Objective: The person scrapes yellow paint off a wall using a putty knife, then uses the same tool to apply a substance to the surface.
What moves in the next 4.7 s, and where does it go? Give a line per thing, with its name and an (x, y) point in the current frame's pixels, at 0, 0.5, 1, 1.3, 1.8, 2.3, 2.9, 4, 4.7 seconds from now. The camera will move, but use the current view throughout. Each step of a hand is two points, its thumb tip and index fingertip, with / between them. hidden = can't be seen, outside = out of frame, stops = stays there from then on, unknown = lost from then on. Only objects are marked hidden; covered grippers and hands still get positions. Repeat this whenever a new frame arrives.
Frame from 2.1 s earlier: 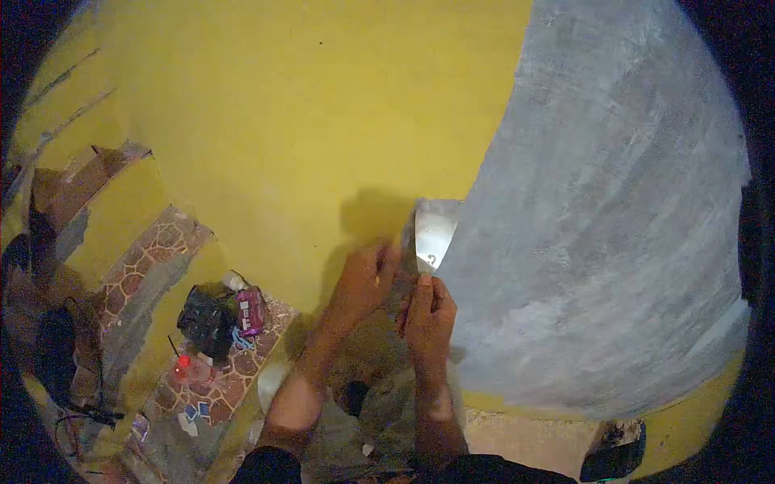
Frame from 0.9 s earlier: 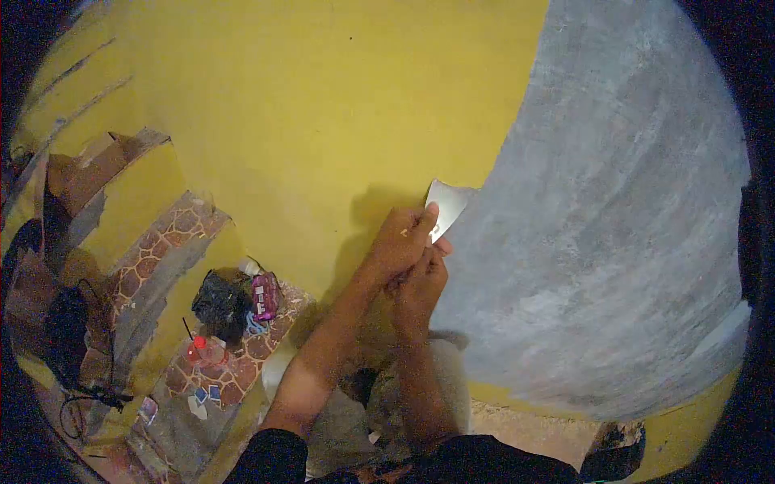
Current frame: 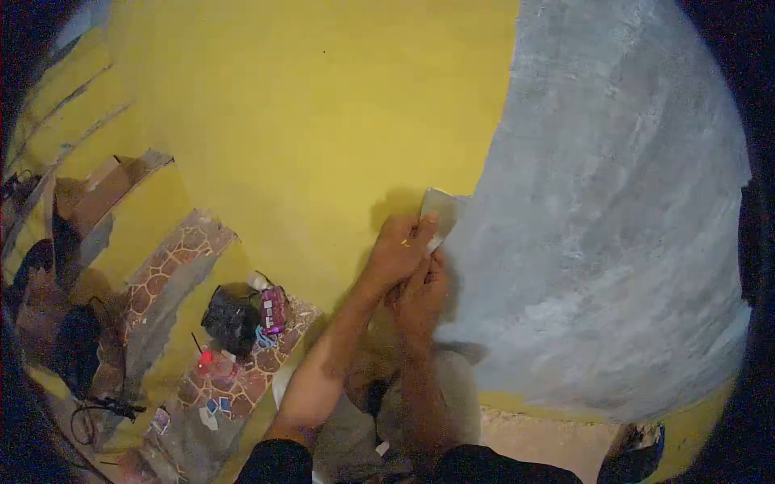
metal putty knife with yellow handle: (435, 236) (436, 233) (449, 201) (436, 246) (450, 250) (446, 251) (451, 239) stops
left hand: (436, 214)/(429, 242) (436, 205)/(430, 239) (423, 168)/(443, 204) (406, 240)/(400, 258) (451, 235)/(450, 248) (444, 246)/(447, 251) (446, 221)/(457, 246) (452, 219)/(463, 244) (442, 220)/(452, 240)
right hand: (423, 254)/(411, 250) (419, 246)/(406, 254) (447, 219)/(432, 245) (440, 268)/(431, 285) (439, 280)/(448, 275) (445, 270)/(444, 256) (445, 257)/(434, 260) (457, 254)/(444, 258) (458, 258)/(443, 268)

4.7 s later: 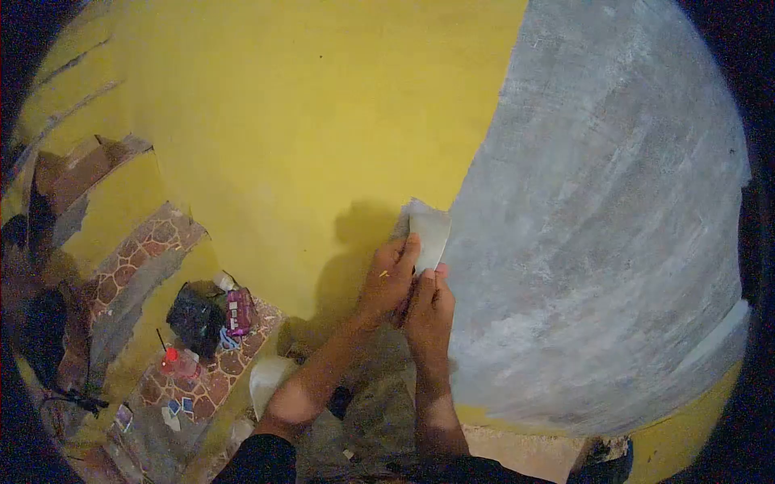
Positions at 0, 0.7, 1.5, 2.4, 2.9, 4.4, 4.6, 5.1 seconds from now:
metal putty knife with yellow handle: (425, 255) (427, 250) (434, 255) (435, 247) (440, 210) (431, 249) stops
left hand: (417, 235)/(425, 254) (424, 235)/(428, 262) (428, 243)/(429, 264) (434, 223)/(446, 251) (437, 188)/(442, 219) (425, 237)/(430, 257) (426, 238)/(425, 263) (426, 222)/(432, 250)
right hand: (430, 272)/(414, 281) (430, 262)/(416, 269) (433, 264)/(423, 271) (436, 255)/(428, 268) (443, 219)/(430, 234) (431, 265)/(418, 272) stops

